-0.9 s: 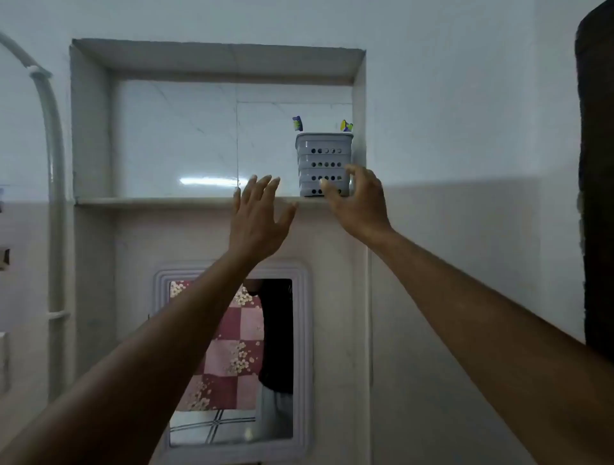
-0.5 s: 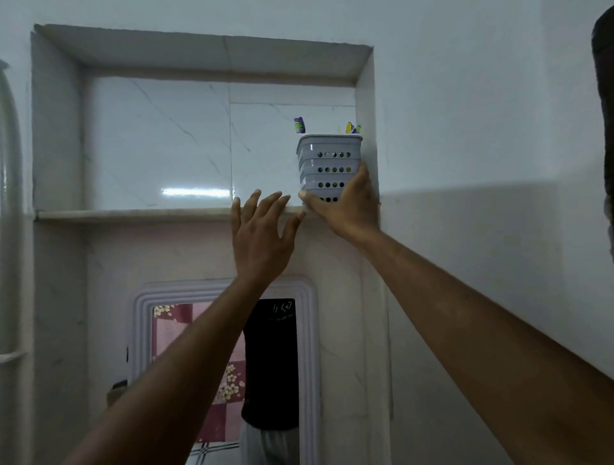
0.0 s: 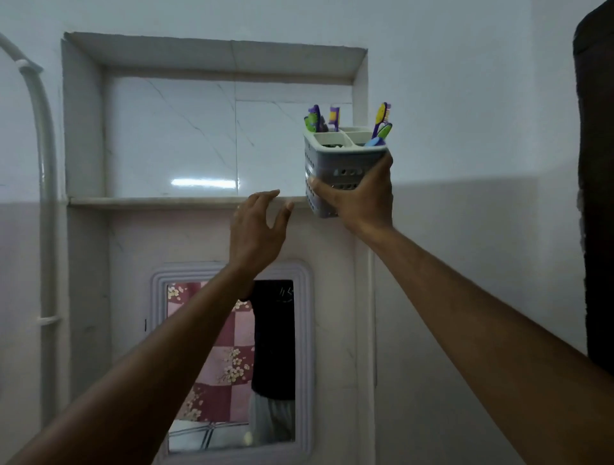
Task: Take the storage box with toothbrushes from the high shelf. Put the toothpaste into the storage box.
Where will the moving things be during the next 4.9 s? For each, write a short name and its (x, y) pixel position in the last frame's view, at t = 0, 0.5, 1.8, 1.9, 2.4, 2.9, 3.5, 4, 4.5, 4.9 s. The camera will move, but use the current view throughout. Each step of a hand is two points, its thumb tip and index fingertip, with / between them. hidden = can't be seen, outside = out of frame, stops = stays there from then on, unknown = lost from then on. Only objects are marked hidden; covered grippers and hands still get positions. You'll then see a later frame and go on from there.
gray perforated storage box with toothbrushes: (343, 173) (361, 343) outside outside outside outside outside outside outside outside
left hand: (290, 203)/(276, 192) (299, 352)/(284, 334) outside outside outside outside outside outside outside outside
right hand: (310, 177)/(378, 144) (323, 356)/(385, 314) outside outside outside outside outside outside outside outside

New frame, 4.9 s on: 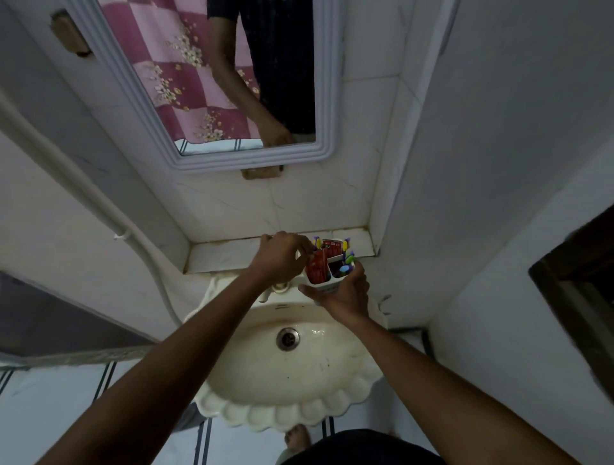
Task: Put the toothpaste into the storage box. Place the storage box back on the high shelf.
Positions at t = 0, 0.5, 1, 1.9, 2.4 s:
gray perforated storage box with toothbrushes: (329, 268) (332, 252) (361, 114) hidden hidden
red toothpaste tube with white cap: (333, 248) (335, 223) (376, 47) hidden hidden
orange-red toothpaste tube: (318, 267) (317, 234) (340, 46) hidden hidden
left hand: (310, 251)/(312, 248) (303, 217)/(296, 215) (283, 66)/(270, 54) unknown
right hand: (300, 288)/(351, 261) (306, 262)/(349, 233) (328, 99)/(399, 66) unknown

